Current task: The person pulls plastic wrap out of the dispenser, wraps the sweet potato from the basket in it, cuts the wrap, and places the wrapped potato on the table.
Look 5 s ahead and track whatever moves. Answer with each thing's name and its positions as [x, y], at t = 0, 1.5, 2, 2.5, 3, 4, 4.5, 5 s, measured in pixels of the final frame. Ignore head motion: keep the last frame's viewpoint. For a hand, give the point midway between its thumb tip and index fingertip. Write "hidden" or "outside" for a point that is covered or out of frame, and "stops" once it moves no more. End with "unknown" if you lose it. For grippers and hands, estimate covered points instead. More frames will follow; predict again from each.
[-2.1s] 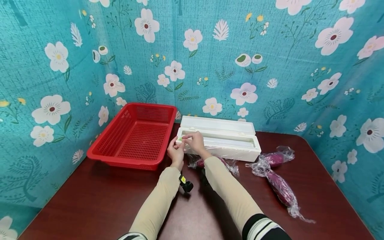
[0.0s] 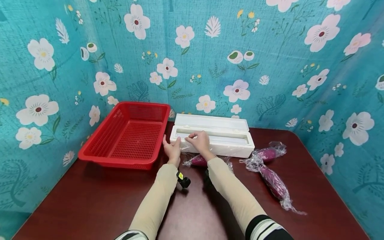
small green slide cutter: [187, 139] [211, 141] [228, 143] [233, 144] [234, 144] [245, 143] [248, 142] hidden
right hand: [190, 138] [213, 140] [230, 142] [236, 143] [237, 143] [248, 143] stops

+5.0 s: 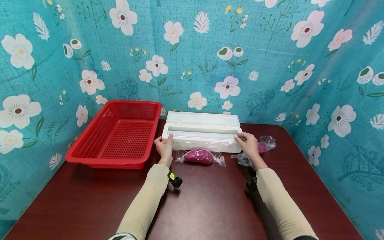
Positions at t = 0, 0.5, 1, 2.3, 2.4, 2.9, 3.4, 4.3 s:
left hand: [170, 135] [178, 136] [176, 135] [176, 137] [176, 137] [183, 143] [194, 162] [194, 160]
right hand: [239, 137] [234, 142] [234, 142] [232, 144] [231, 144] [227, 152] [223, 159] [219, 159]

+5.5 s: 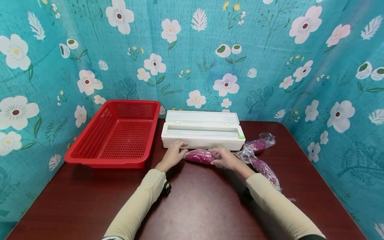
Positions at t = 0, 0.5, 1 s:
plastic-wrapped purple sweet potato: [201, 156] [222, 157] [241, 164]
left hand: [191, 149] [193, 152] [197, 159]
right hand: [213, 157] [233, 162] [252, 173]

